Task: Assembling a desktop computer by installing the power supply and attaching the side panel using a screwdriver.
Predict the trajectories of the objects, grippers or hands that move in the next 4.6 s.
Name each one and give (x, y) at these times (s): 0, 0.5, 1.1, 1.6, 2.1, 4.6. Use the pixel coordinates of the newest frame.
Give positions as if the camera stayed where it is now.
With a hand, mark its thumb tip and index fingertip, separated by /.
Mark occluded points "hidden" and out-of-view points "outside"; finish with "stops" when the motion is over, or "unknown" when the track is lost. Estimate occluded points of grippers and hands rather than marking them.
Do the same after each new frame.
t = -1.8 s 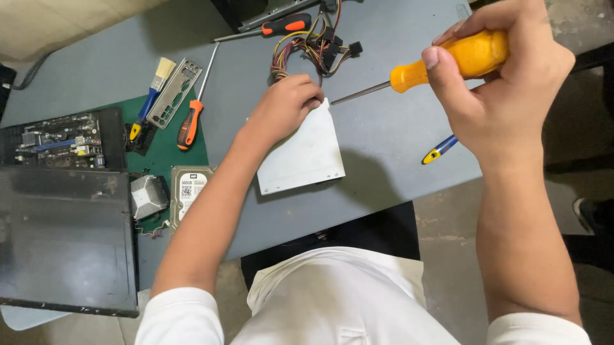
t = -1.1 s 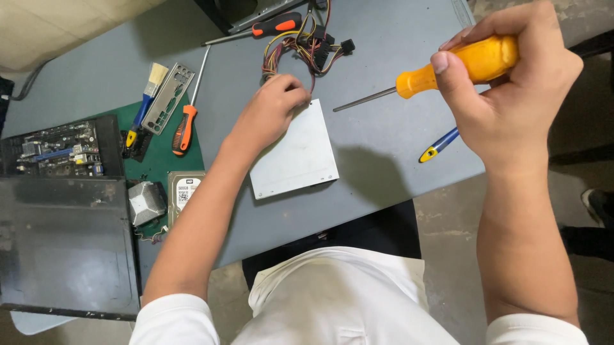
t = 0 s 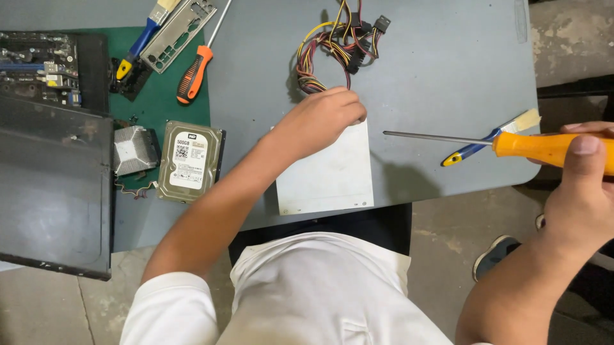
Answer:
yellow-handled screwdriver: (518, 146) (510, 137) (490, 125) (413, 52) (412, 55) (427, 58)
left hand: (347, 115)/(348, 123) (356, 117)/(361, 120) (357, 118)/(374, 110) (363, 116)/(364, 114) (361, 116)/(363, 115) (424, 87)/(429, 50)
right hand: (583, 135)/(578, 132) (595, 129)/(586, 126) (530, 109)/(578, 104) (366, 44)/(453, 18) (370, 43)/(458, 31) (463, 19)/(512, 43)

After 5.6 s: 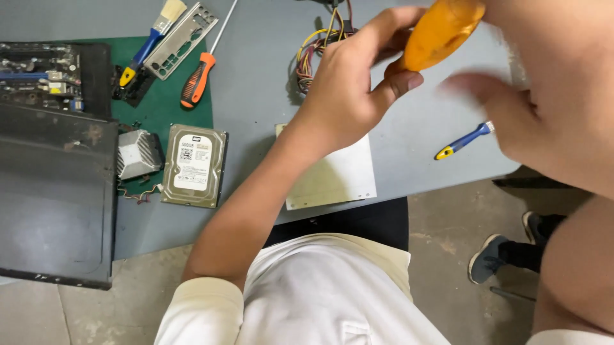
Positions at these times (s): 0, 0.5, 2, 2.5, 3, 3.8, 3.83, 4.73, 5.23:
yellow-handled screwdriver: (427, 48) (419, 57) (524, 90) (392, 115) (372, 105) stops
grey power supply with cables: (328, 168) (328, 168) (328, 168) (321, 165) (324, 162) (212, 121) (197, 116) outside outside
black and red screwdriver: hidden hidden outside outside outside (286, 27) (281, 30) (227, 68) (227, 68)
left hand: (420, 78)/(425, 19) (430, 94)/(410, 19) (267, 181)/(254, 144) (302, 216)/(261, 158) (300, 213)/(269, 163) (197, 163)/(159, 131) (183, 156)/(146, 123) outside outside

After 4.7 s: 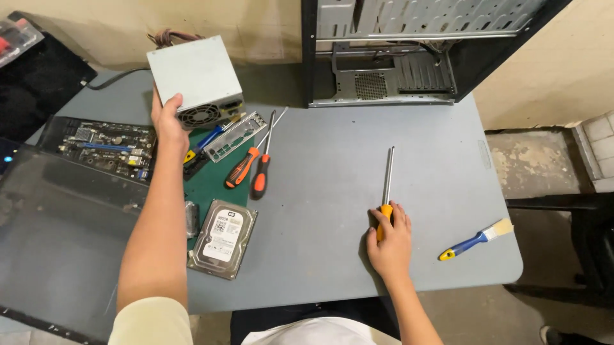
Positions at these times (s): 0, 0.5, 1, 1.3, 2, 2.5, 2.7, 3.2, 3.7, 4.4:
yellow-handled screwdriver: (386, 203) (386, 203) (386, 203) (386, 203) (386, 205) (423, 202) (450, 217) (477, 233) (459, 253) (446, 265)
grey power supply with cables: (196, 80) (202, 93) (202, 92) (206, 95) stops
open black computer case: (408, 48) (408, 48) (408, 48) (408, 48) (408, 53) (408, 57) (436, 56) (432, 125) (414, 141) (410, 149)
left hand: (178, 95)/(155, 80) (183, 98)/(167, 88) (188, 96)/(155, 87) (266, 55)/(220, 7) unknown
right hand: (373, 229)/(372, 212) (374, 230)/(372, 215) (373, 229)/(371, 215) (375, 229)/(372, 215) (377, 232)/(374, 215) (417, 227)/(416, 202) (444, 235)/(453, 216) (519, 244)/(501, 217) (479, 247)/(475, 232) (446, 258)/(449, 246)

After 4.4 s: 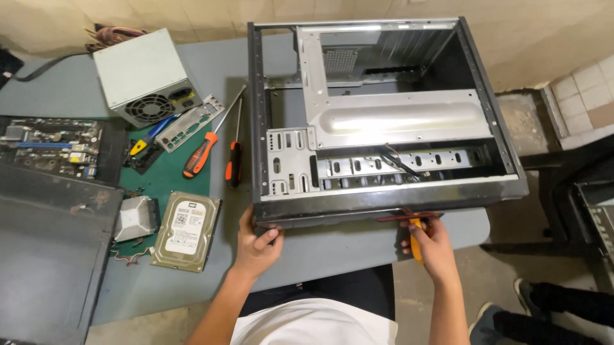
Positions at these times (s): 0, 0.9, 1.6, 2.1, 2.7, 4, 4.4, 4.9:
yellow-handled screwdriver: (415, 233) (409, 229) (391, 235) (385, 239) (415, 279) (190, 187) (212, 140) (227, 145)
open black computer case: (379, 120) (375, 121) (364, 120) (367, 116) (370, 114) (327, 128) stops
left hand: (275, 228)/(277, 234) (293, 236)/(251, 196) (281, 220)/(262, 200) (284, 222)/(267, 199) (285, 221)/(256, 183) (196, 207)/(185, 169) (216, 162)/(221, 139) (220, 162)/(223, 146)
right hand: (413, 226)/(417, 214) (404, 228)/(411, 217) (384, 240)/(392, 233) (383, 248)/(382, 231) (424, 296)/(409, 280) (277, 261)/(262, 232) (300, 278)/(290, 255) (285, 279)/(274, 259)

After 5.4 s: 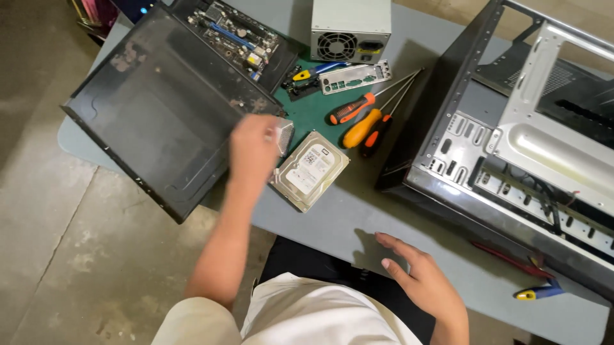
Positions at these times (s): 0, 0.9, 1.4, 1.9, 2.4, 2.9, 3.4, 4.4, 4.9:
dark metal side panel with rust spots: (168, 107) (168, 107) (168, 107) (168, 107) (179, 108) (186, 113) (245, 115) (505, 193) (482, 192)
left hand: (271, 132)/(277, 122) (335, 16)/(343, 23) (259, 78)/(265, 74) (107, 165)/(94, 153) (128, 175)/(129, 173) (149, 158)/(133, 161) (193, 161)/(176, 157) (446, 292)/(413, 271) (399, 219)/(418, 220)
right hand: (384, 260)/(376, 236) (405, 243)/(392, 234) (404, 242)/(393, 236) (407, 247)/(394, 240) (404, 245)/(393, 241) (403, 244)/(392, 240) (400, 247)/(390, 245) (564, 307)/(589, 274) (563, 306)/(576, 278)

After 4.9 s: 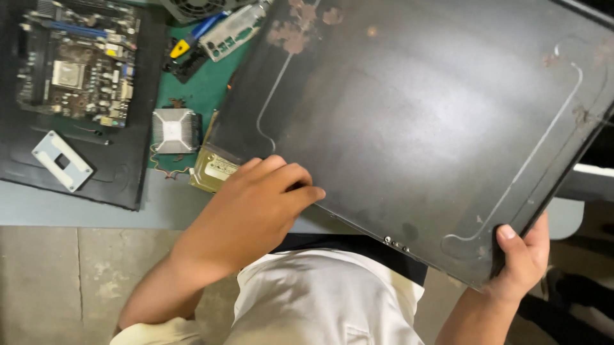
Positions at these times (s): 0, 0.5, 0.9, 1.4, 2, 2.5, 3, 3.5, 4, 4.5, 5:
dark metal side panel with rust spots: (413, 120) (402, 124) (404, 122) (403, 121) (403, 121) (403, 122) (400, 121) (401, 118) (401, 118) (410, 120) (451, 130)
left hand: (296, 200)/(318, 194) (323, 218)/(344, 212) (370, 207)/(398, 221) (386, 204)/(372, 233) (383, 164)/(408, 177) (398, 218)/(394, 234) (411, 207)/(395, 230) (408, 187)/(404, 188) (383, 196)/(436, 205) (386, 203)/(389, 225) outside
right hand: (506, 228)/(522, 189) (502, 228)/(512, 194) (500, 229)/(513, 191) (499, 228)/(512, 191) (498, 228)/(512, 191) (501, 227)/(514, 190) (498, 226)/(513, 190) (499, 226)/(514, 188) (500, 226)/(512, 189) (502, 228)/(513, 189) (538, 256)/(561, 200)

